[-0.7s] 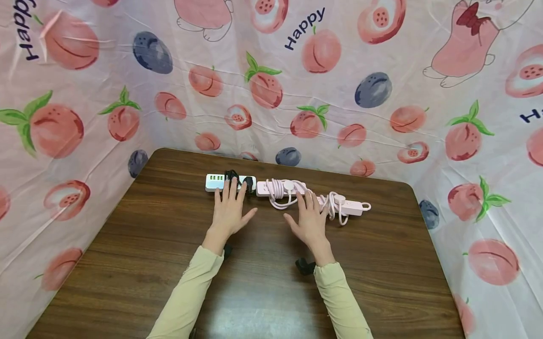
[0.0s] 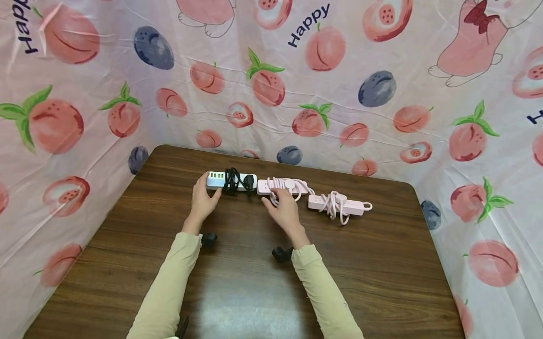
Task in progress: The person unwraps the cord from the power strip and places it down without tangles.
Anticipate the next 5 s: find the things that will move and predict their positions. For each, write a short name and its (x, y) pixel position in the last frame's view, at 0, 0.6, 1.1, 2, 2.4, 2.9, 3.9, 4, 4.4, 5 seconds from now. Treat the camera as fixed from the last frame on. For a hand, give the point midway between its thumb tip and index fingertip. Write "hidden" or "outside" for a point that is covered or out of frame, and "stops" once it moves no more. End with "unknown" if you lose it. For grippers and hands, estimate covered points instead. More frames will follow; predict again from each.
white power strip with black cord: (232, 182) (231, 180) (231, 182) (228, 184) (222, 188) (234, 193) (285, 204) (289, 206) (298, 211) (300, 213)
left hand: (207, 181) (202, 178) (207, 181) (205, 189) (199, 193) (207, 198) (255, 208) (259, 209) (269, 213) (271, 215)
right hand: (258, 194) (243, 181) (242, 181) (242, 182) (241, 179) (247, 180) (296, 198) (300, 199) (305, 208) (308, 209)

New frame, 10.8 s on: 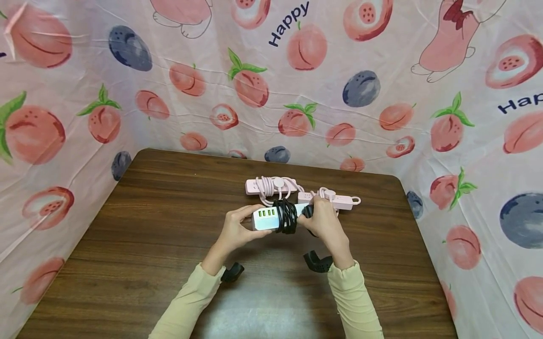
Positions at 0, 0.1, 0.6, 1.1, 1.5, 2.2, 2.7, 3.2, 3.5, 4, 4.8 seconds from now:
white power strip with black cord: (285, 217) (286, 217) (285, 213) (285, 216) (286, 213) (288, 213) (281, 204) (271, 200) (274, 206) (263, 196) (261, 200)
left hand: (257, 219) (257, 219) (257, 216) (258, 218) (259, 217) (261, 217) (254, 210) (242, 205) (243, 211) (235, 203) (231, 207)
right hand: (296, 214) (296, 213) (294, 209) (295, 211) (295, 205) (300, 207) (300, 198) (307, 213) (325, 192) (340, 212) (359, 190)

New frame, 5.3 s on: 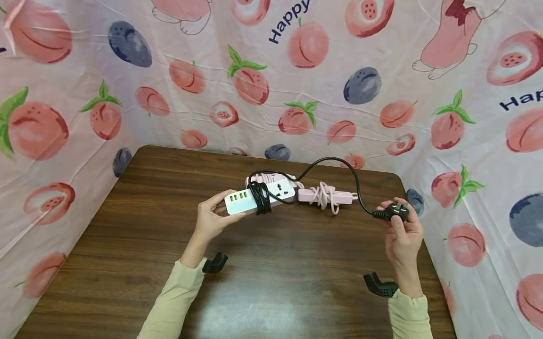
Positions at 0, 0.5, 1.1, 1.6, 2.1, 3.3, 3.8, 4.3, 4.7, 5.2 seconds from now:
white power strip with black cord: (260, 197) (255, 191) (248, 187) (243, 183) (237, 179) (250, 188) (254, 189) (257, 192) stops
left hand: (231, 203) (226, 198) (220, 195) (215, 193) (210, 189) (221, 194) (223, 196) (226, 198) (226, 200) (225, 202)
right hand: (382, 205) (396, 235) (409, 246) (441, 255) (416, 253) (387, 262) (363, 235) (271, 208) (260, 209) unknown

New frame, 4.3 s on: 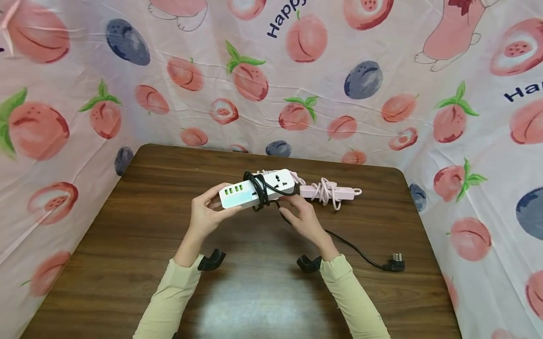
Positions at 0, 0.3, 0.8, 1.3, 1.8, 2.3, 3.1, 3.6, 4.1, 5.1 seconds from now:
white power strip with black cord: (257, 189) (257, 191) (258, 193) (259, 198) (259, 201) (249, 189) (254, 198) (258, 202) (256, 201) (241, 188)
left hand: (226, 196) (226, 197) (225, 200) (225, 204) (225, 206) (217, 197) (220, 203) (225, 206) (224, 205) (213, 196)
right hand: (271, 205) (260, 206) unknown

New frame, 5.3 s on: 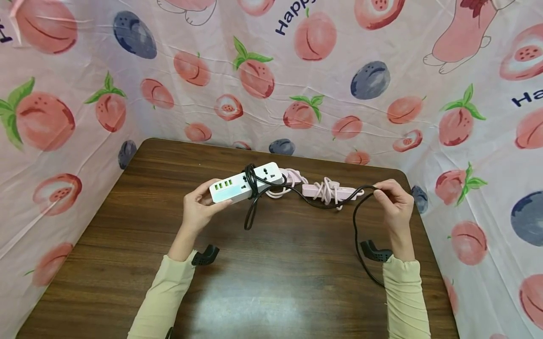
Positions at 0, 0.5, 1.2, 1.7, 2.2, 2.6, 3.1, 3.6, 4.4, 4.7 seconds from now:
right hand: (363, 187) (344, 208) (340, 226) (350, 243) (328, 217) (282, 190) (285, 186) (300, 186) (312, 185) (318, 176)

